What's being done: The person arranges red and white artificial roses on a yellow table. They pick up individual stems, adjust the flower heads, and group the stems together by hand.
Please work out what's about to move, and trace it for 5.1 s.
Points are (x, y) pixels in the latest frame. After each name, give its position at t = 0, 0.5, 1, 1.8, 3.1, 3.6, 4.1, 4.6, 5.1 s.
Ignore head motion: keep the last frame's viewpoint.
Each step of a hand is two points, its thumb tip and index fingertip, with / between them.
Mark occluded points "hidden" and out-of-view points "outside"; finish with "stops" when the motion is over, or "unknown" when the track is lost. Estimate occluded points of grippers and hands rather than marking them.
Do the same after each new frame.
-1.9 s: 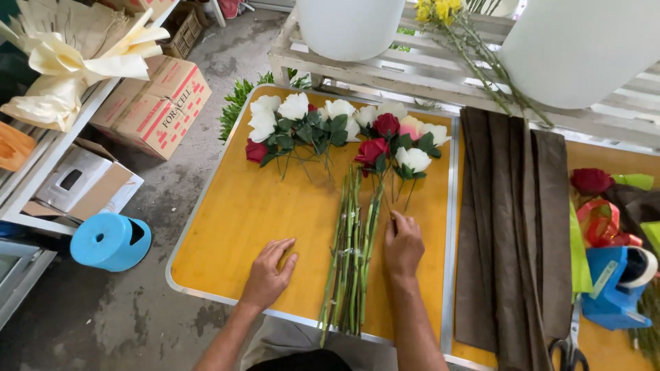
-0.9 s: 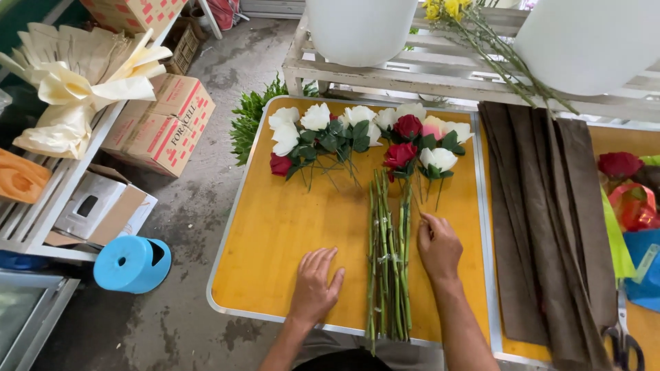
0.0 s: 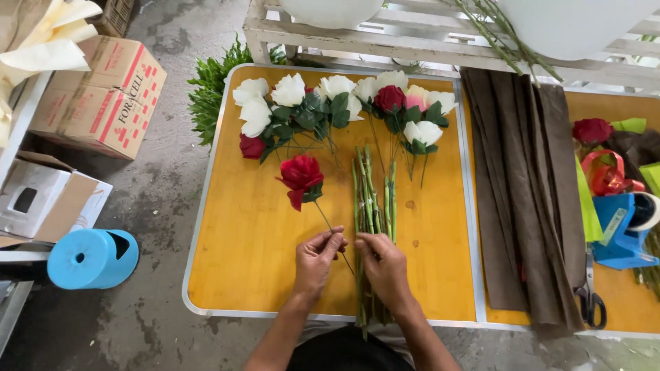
red artificial rose on wire stem: (303, 180) (284, 178) (319, 169) (330, 161) (142, 108) (98, 138) (112, 131) (152, 92) (244, 62)
long green flower stem: hidden (391, 194) (402, 222) (413, 246) (407, 250) (396, 256) (396, 262) (394, 263) (388, 260)
left hand: (341, 236)/(343, 228) (316, 238)/(319, 221) (349, 228)/(354, 219) (366, 218)/(370, 209) (311, 205)/(314, 183) (298, 224)/(304, 206) (299, 218)/(305, 195) (318, 213)/(326, 194) (303, 185)/(308, 167)
right hand: (357, 244)/(355, 237) (372, 208)/(379, 212) (401, 213)/(393, 220) (416, 235)/(407, 227) (414, 268)/(411, 252) (405, 272)/(403, 258) (403, 276)/(401, 261) (403, 276)/(399, 262) (394, 276)/(393, 259)

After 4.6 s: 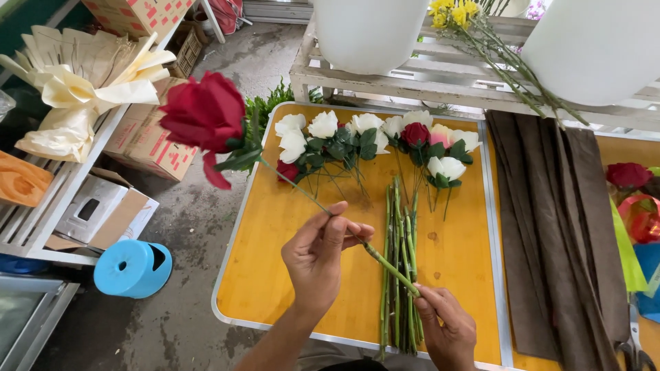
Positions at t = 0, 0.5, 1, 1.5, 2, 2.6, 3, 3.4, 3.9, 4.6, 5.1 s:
red artificial rose on wire stem: (210, 123) (286, 102) (300, 122) (423, 45) (433, 44) (440, 80) (431, 93) (430, 101) (429, 101) (433, 111) (431, 116)
long green flower stem: (410, 288) (405, 285) (400, 284) (378, 231) (376, 223) (377, 223) (377, 224) (377, 223) (378, 226) stops
left hand: (338, 224)/(347, 209) (327, 199)/(333, 185) (348, 204)/(353, 205) (402, 151)/(414, 129) (405, 159)/(416, 147) (406, 162)/(416, 154) (401, 162)/(409, 153) (404, 169)/(411, 164) (399, 157)/(406, 149) (410, 172)/(417, 153) (415, 172)/(415, 152)
right hand: (419, 302)/(415, 287) (410, 301)/(410, 285) (409, 303)/(408, 287) (372, 244)/(363, 231) (371, 232)/(362, 221) (368, 235)/(361, 221) (368, 234)/(362, 219) (366, 236)/(364, 220) (366, 236)/(362, 221) (363, 236)/(363, 224) (365, 237)/(363, 227)

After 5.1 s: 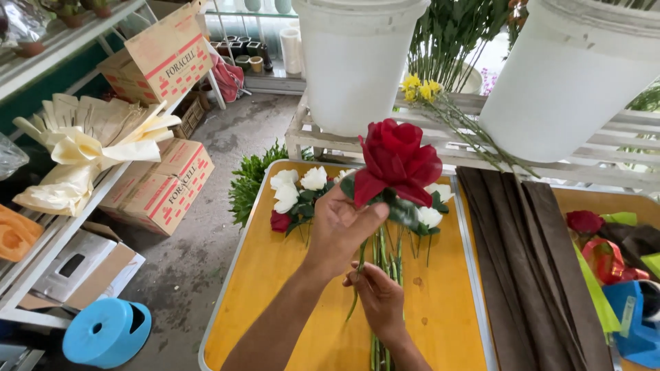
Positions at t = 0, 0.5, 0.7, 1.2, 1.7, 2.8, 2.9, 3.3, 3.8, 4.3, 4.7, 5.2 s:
red artificial rose on wire stem: (396, 165) (396, 157) (397, 159) (390, 160) (389, 159) hidden hidden (287, 129) (298, 136) (294, 141) (282, 114) (202, 73)
long green flower stem: (361, 264) (362, 260) (358, 260) (358, 263) (358, 262) (371, 215) (387, 224) (352, 228) (329, 240) (335, 236) (403, 220) (459, 296)
left hand: (387, 207)/(387, 193) (379, 203)/(381, 197) (379, 202)/(382, 194) (375, 201)/(379, 195) (369, 202)/(371, 197) unknown
right hand: (353, 276)/(351, 267) (353, 275)/(352, 266) (352, 277)/(350, 266) (350, 278)/(350, 267) (351, 276)/(351, 264) (383, 224)/(379, 198) (399, 227)/(391, 210) (382, 273)/(368, 258) (348, 292)/(333, 275) (337, 287)/(342, 266) (471, 268)/(461, 262) (476, 267)/(512, 243)

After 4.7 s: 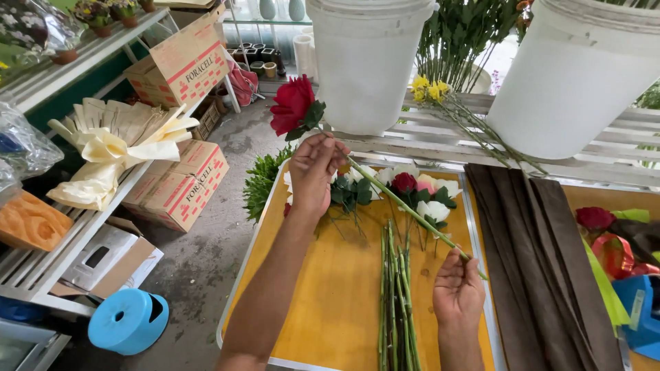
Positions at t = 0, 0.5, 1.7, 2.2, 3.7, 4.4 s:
red artificial rose on wire stem: (297, 108) (231, 66) (313, 49) (315, 10) (373, 31) (378, 55)
long green flower stem: (410, 210) (462, 278) (416, 281) (380, 265) (372, 284) (373, 292)
left hand: (328, 140)/(328, 137) (292, 123)/(291, 108) (353, 146)/(355, 117) (351, 141)/(356, 112) (374, 160)/(387, 143) (382, 177)/(392, 172)
right hand: (477, 260)/(467, 254) (478, 251)/(513, 227) (396, 262)/(407, 247) (382, 236)/(380, 217) (376, 248)/(377, 227) (377, 249)/(381, 226)

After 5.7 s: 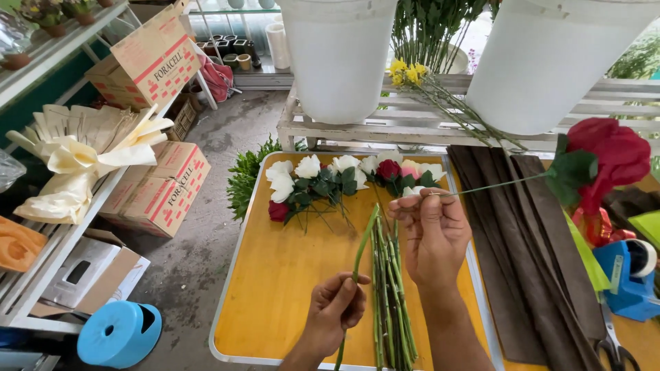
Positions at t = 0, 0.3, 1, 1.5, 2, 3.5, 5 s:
red artificial rose on wire stem: (596, 163) (585, 166) (561, 91) (507, 135) (504, 111) (472, 107) (503, 231)
long green flower stem: (354, 283) (353, 290) (339, 305) (338, 314) (336, 315) (350, 277) (274, 265)
left hand: (352, 281)/(368, 283) (352, 284)/(369, 288) (362, 264)/(370, 242) (360, 264)/(370, 255) (361, 265)/(372, 252) (372, 250)/(381, 246) (357, 261)/(358, 254)
right hand: (433, 200)/(422, 198) (411, 205)/(403, 208) (416, 221)/(416, 213) (398, 230)/(398, 229) (391, 235)/(393, 234) (402, 199)/(401, 206) (400, 252)/(389, 247)

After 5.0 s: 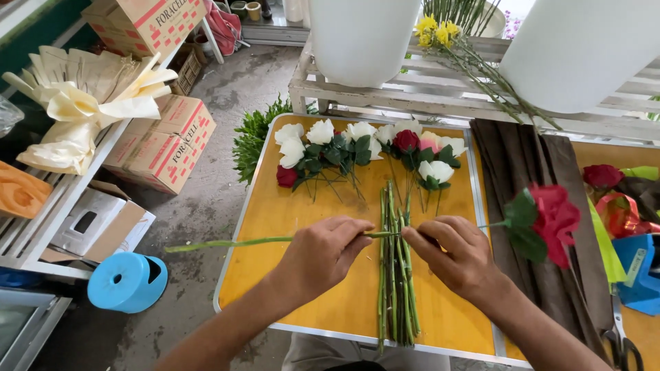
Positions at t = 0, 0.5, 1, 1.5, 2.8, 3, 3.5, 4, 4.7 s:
red artificial rose on wire stem: (541, 224) (548, 227) (543, 226) (541, 231) (528, 226) (523, 225) (510, 176) (274, 120) (251, 152)
long green flower stem: (280, 239) (262, 266) (270, 265) (283, 260) (290, 260) (296, 264) (319, 262) (340, 232) (328, 271)
left hand: (371, 242)/(372, 234) (383, 252)/(388, 247) (390, 254)/(389, 246) (395, 257)/(398, 248) (398, 247)/(403, 243) (395, 246)/(398, 238) (369, 238)/(371, 234) (334, 202)/(341, 197) (320, 246)/(319, 239)
right hand: (417, 235)/(407, 230) (427, 252)/(420, 248) (426, 251)/(417, 248) (422, 257)/(416, 251) (429, 245)/(415, 246) (426, 239)/(411, 243) (413, 209)/(404, 212) (355, 300)/(363, 268) (354, 275)/(349, 262)

